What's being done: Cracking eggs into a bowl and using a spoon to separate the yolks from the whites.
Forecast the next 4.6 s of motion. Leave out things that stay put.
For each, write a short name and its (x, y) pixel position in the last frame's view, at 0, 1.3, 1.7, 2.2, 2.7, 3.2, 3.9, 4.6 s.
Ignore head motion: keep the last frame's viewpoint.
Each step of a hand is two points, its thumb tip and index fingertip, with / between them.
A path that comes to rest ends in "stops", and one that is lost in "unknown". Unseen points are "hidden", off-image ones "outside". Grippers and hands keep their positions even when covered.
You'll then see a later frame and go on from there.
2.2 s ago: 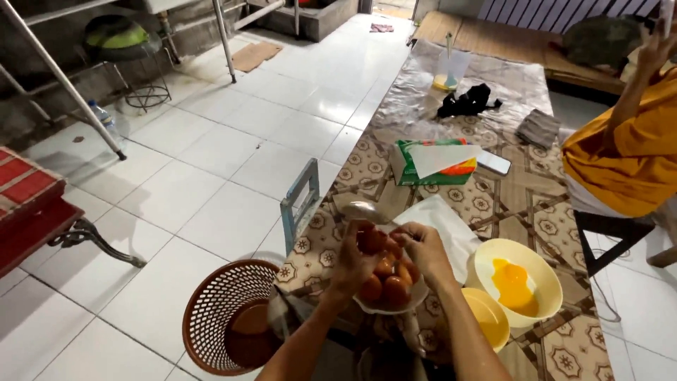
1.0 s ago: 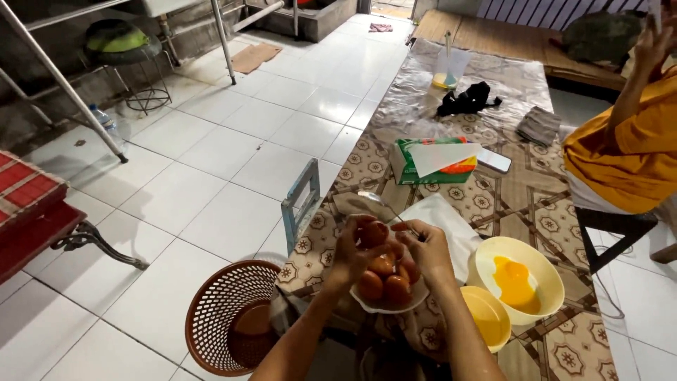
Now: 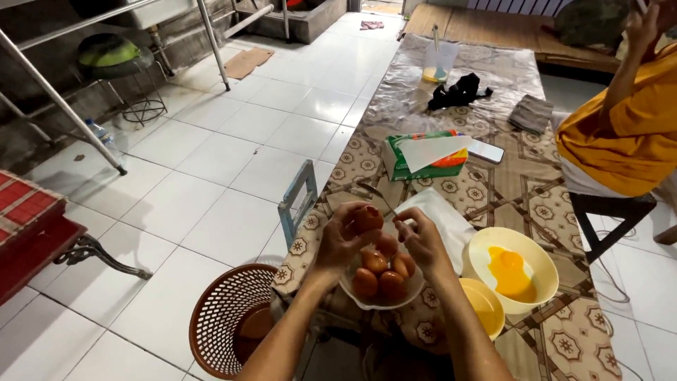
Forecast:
brown egg: (366, 219) (467, 288) (466, 289) (466, 290) (465, 288) (468, 287) stops
metal spoon: (389, 207) (506, 290) (518, 300) (516, 297) (516, 299) (518, 303) stops
left hand: (377, 230)/(366, 200) (473, 311)/(484, 277) (469, 309)/(485, 279) (468, 310)/(487, 281) (462, 304)/(487, 280) (463, 301)/(488, 281) (469, 305)/(492, 276) (483, 297)/(480, 279)
right hand: (400, 223)/(393, 220) (527, 318)/(518, 314) (537, 331)/(529, 320) (535, 329)/(527, 319) (535, 331)/(527, 320) (536, 333)/(529, 322) (538, 333)/(529, 323) (541, 336)/(532, 324)

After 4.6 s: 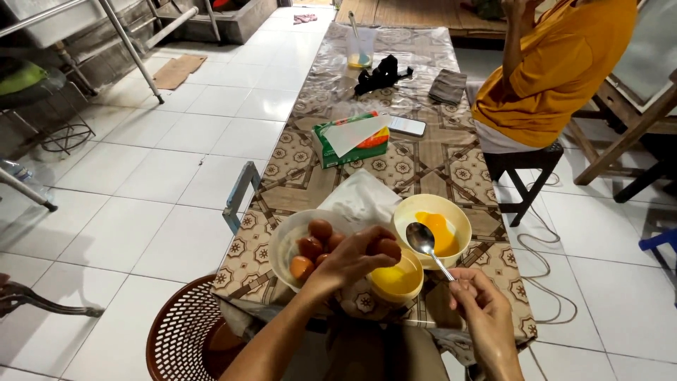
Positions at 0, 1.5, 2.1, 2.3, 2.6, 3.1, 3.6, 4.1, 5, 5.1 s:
metal spoon: (436, 260) (439, 266) (430, 276) (429, 277) (422, 288) (423, 285) (436, 281) (436, 279) (441, 284) (442, 284)
left hand: (395, 260)/(395, 244) (389, 270)/(402, 245) (388, 274)/(394, 247) (394, 273)/(389, 245) (403, 271)/(389, 242) (401, 264)/(385, 239) (391, 262)/(395, 239) (393, 269)/(400, 243) (393, 265)/(401, 238) (397, 262)/(401, 236)
right hand: (453, 284)/(445, 275) (455, 288)/(446, 285) (444, 302)/(435, 291) (442, 303)/(436, 292) (432, 308)/(424, 301) (432, 309)/(426, 303) (447, 310)/(439, 301) (450, 304)/(434, 308) (455, 310)/(441, 305) (456, 310)/(443, 304)

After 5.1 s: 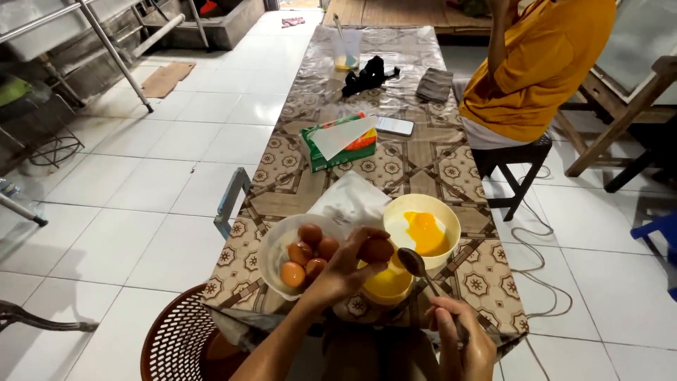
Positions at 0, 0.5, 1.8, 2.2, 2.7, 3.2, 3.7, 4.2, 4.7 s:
left hand: (384, 265)/(387, 238) (388, 256)/(383, 242) (383, 265)/(385, 237) (383, 265)/(390, 240) (383, 267)/(384, 240) (378, 265)/(385, 239) (389, 252)/(387, 242) (392, 257)/(389, 247) (391, 259)/(388, 245)

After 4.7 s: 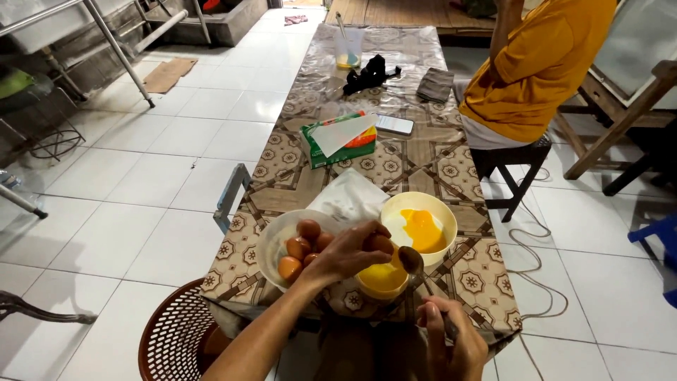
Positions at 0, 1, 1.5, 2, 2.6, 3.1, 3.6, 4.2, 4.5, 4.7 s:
metal spoon: (426, 286) (430, 281) (428, 283) (428, 284) (425, 288) (428, 289) (430, 289) (418, 290) (406, 291) (414, 291)
left hand: (389, 256)/(387, 242) (388, 264)/(390, 234) (380, 262)/(387, 235) (369, 260)/(391, 237) (367, 257)/(392, 238) (369, 257)/(393, 237) (369, 256)/(393, 235) (364, 267)/(386, 234) (366, 262)/(385, 234) (374, 262)/(381, 232)
right hand: (434, 307)/(422, 305) (441, 305)/(428, 298) (437, 306)/(427, 298) (437, 306)/(427, 297) (434, 309)/(425, 297) (438, 310)/(428, 298) (433, 307)/(429, 300) (422, 299)/(418, 299) (409, 300)/(404, 301) (419, 304)/(413, 301)

